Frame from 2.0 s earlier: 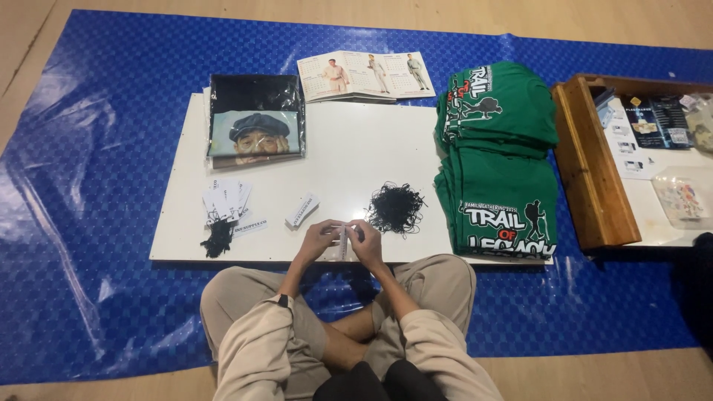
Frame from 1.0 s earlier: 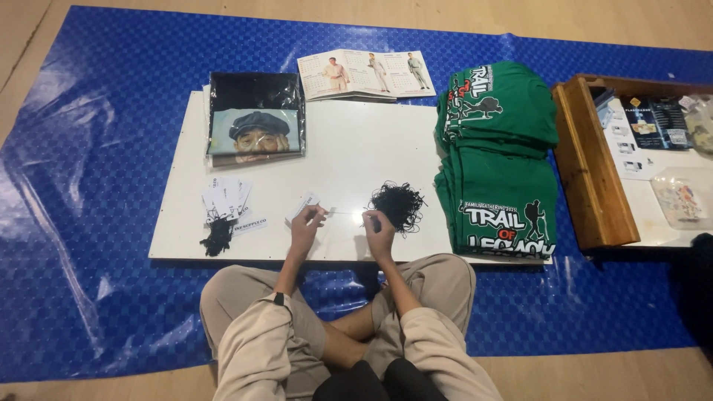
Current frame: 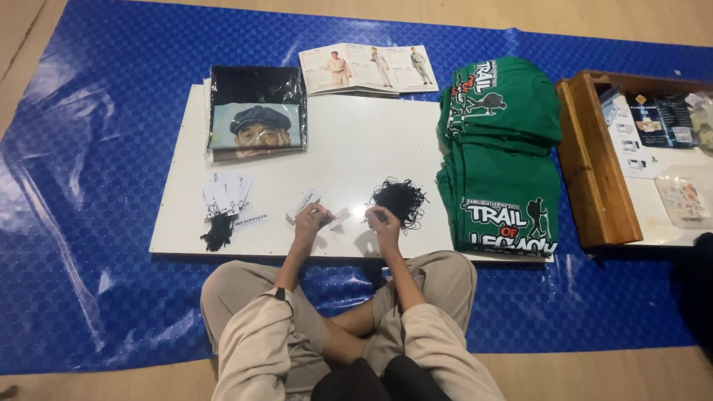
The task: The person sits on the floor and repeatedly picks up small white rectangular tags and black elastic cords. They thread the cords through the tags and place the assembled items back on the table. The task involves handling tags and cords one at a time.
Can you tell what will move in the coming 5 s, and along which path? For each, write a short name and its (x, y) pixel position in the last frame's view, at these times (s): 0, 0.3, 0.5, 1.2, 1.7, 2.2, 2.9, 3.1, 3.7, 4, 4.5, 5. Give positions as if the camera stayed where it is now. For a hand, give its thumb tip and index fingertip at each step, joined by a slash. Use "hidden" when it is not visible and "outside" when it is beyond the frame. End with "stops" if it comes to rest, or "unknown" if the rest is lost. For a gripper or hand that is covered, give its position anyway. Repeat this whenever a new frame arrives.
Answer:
white printed hang tag: (338, 219) (343, 226) (344, 226) (344, 231) stops
left hand: (327, 210)/(325, 211) (338, 215)/(337, 212) (343, 217)/(342, 212) (345, 220)/(342, 213) (346, 221)/(341, 214) (347, 222)/(343, 215) (347, 224)/(342, 216) stops
right hand: (365, 212)/(368, 211) (359, 215)/(356, 210) (355, 217)/(354, 214) (354, 217)/(354, 219) (351, 220)/(349, 218) (350, 220)/(350, 221) stops

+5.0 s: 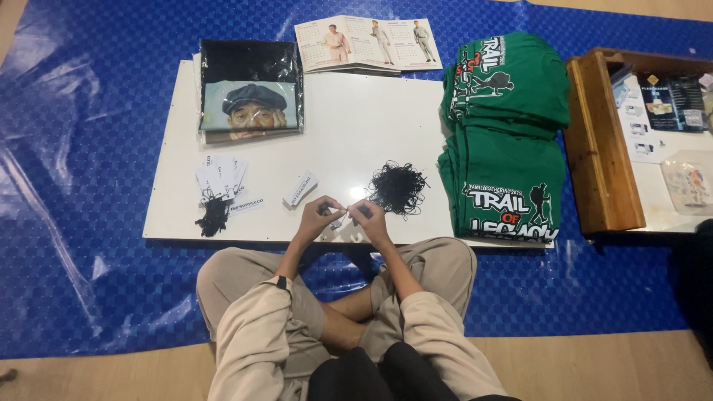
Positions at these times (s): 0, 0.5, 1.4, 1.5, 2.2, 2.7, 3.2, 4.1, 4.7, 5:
white printed hang tag: (341, 223) (339, 223) (223, 180) (211, 183) stops
black elastic cord: (346, 209) (344, 208) (201, 162) (190, 164) (220, 212) (217, 211) (218, 209) hidden hidden hidden
black elastic cord: hidden hidden hidden hidden hidden hidden (410, 198) (419, 198) (346, 220) (344, 219)
left hand: (347, 213)/(341, 207) (347, 213)/(343, 207) (211, 154)/(208, 154) (201, 154)/(197, 155) (219, 215)/(216, 213) (206, 210)/(209, 206) (218, 204)/(214, 200) (286, 209)/(286, 204) (341, 223)/(345, 213) (339, 223)/(341, 219)
right hand: (347, 207)/(349, 211) (346, 209)/(347, 208) (362, 204)/(358, 201) (360, 206)/(357, 203) (365, 206)/(365, 201) (410, 203)/(419, 191) (410, 199)/(411, 197) (423, 194)/(424, 192) (340, 219)/(338, 220) (342, 219)/(341, 218)

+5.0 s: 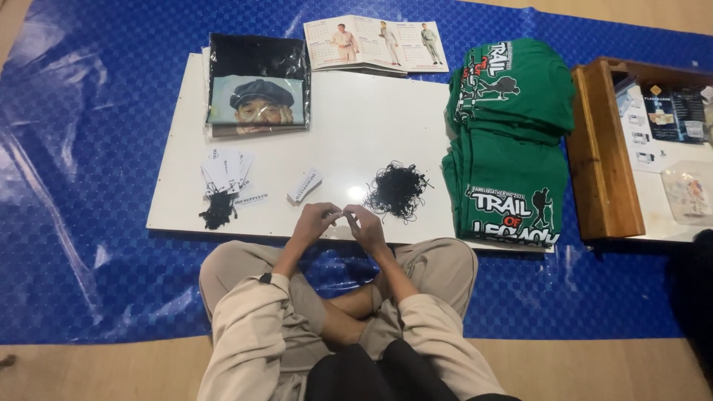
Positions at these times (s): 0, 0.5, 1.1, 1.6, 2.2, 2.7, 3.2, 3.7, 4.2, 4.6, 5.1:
white printed hang tag: (304, 185) (304, 185) (304, 185) (304, 185) (304, 185) (304, 185) (304, 185) (308, 183) (307, 184) (315, 181) (348, 200)
pile of black cords: (398, 189) (398, 189) (393, 187) (394, 189) (405, 184) (416, 187) stops
left hand: (340, 216)/(342, 212) (344, 209)/(341, 206) (314, 214)/(316, 210) (331, 203)/(332, 196) (334, 206)/(330, 201) (339, 219)/(340, 212) (337, 218)/(337, 208) (310, 194)/(303, 185) (301, 196)/(292, 184) (318, 194)/(309, 181) (344, 219)/(342, 199)
right hand: (343, 212)/(342, 211) (374, 199)/(371, 197) (391, 200)/(389, 197) (402, 205)/(399, 186) (392, 198)/(397, 184) (345, 218)/(341, 199) (338, 220)/(339, 208) (346, 210)/(347, 208) (348, 210)/(348, 209) (348, 209)/(348, 206) (354, 205)/(354, 203)

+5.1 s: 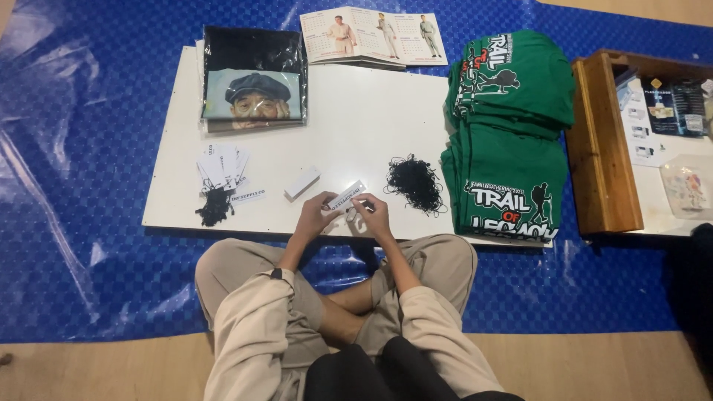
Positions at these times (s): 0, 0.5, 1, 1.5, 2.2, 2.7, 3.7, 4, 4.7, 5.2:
white printed hang tag: (345, 196) (335, 213) (335, 216) (335, 218) (338, 219) (336, 218) (312, 194) (312, 195) (328, 208) (342, 207)
black elastic cord: (354, 202) (344, 210) (344, 206) (345, 203) (343, 204) (341, 205) (343, 187) (344, 189) (349, 199) (348, 208)
left hand: (342, 214)/(339, 195) (339, 200)/(335, 193) (339, 203)/(340, 198) (341, 202)/(343, 198) (344, 205)/(343, 201) (341, 206)/(340, 202) (306, 180)/(313, 182) (307, 181)/(311, 183) (326, 188)/(325, 192) (337, 196)/(338, 192)
right hand: (351, 201)/(351, 199) (340, 215)/(340, 210) (342, 209)/(346, 208) (346, 204)/(349, 203) (345, 204)/(346, 204) (342, 206)/(344, 205) (370, 195)/(372, 194) (374, 194)/(374, 193) (367, 195)/(366, 191) (357, 198)/(357, 196)

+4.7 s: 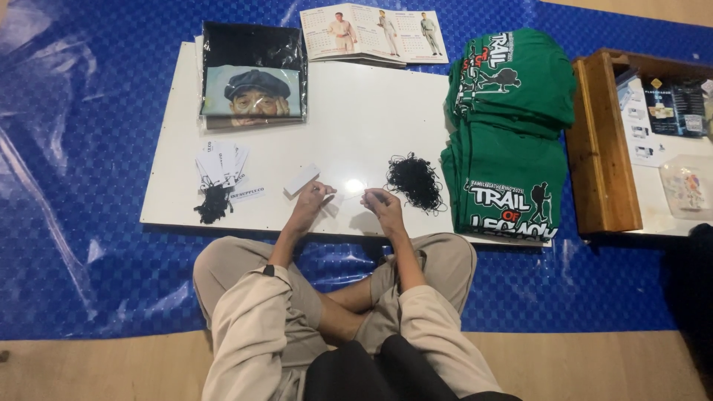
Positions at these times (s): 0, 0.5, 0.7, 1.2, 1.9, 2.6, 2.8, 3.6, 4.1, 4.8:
white printed hang tag: (328, 206) (342, 205) (344, 206) (340, 214) stops
left hand: (325, 187)/(325, 190) (336, 194)/(338, 191) (335, 191)/(340, 187) (340, 196)/(340, 189) (343, 208)/(341, 197) (343, 203)/(339, 193) (343, 204)/(339, 194) (344, 205)/(339, 196) stops
right hand: (366, 194)/(365, 189) (356, 197)/(357, 194) (354, 198)/(353, 192) (339, 205)/(338, 199) (344, 205)/(346, 200) stops

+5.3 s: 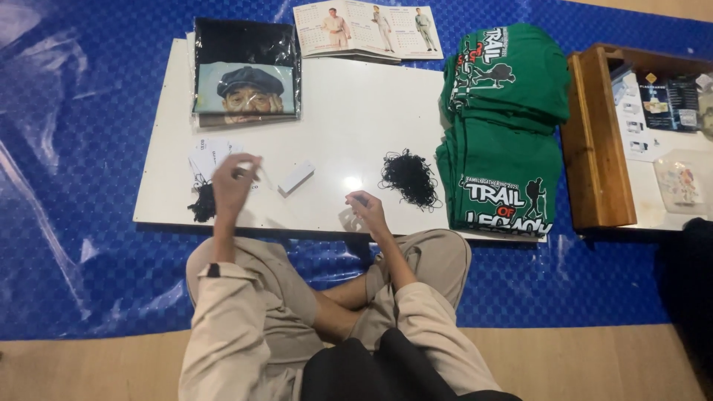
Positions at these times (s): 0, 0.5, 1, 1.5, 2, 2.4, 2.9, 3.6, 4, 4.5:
white printed hang tag: (261, 176) (207, 167) stops
black elastic cord: (247, 167) (212, 192) (214, 191) hidden hidden hidden hidden hidden hidden hidden
black elastic cord: hidden hidden hidden (432, 169) (427, 167) (402, 177) (341, 204) (354, 200) (358, 199) (362, 182)
left hand: (259, 161)/(258, 160) (216, 189)/(210, 185) (215, 193)/(214, 187) (289, 205)/(293, 200) (309, 217)/(313, 212) (323, 218)/(325, 210) (327, 209)/(326, 198) (327, 218)/(328, 213) (322, 210)/(322, 202) (290, 192)/(281, 179)
right hand: (347, 197)/(346, 196) (345, 200)/(344, 198) (364, 201)/(363, 196) (434, 168)/(431, 162) (428, 165)/(428, 164) (398, 174)/(397, 170) (333, 219)/(326, 198) (384, 186)/(385, 178) (390, 185)/(393, 178) (379, 190)/(382, 185)

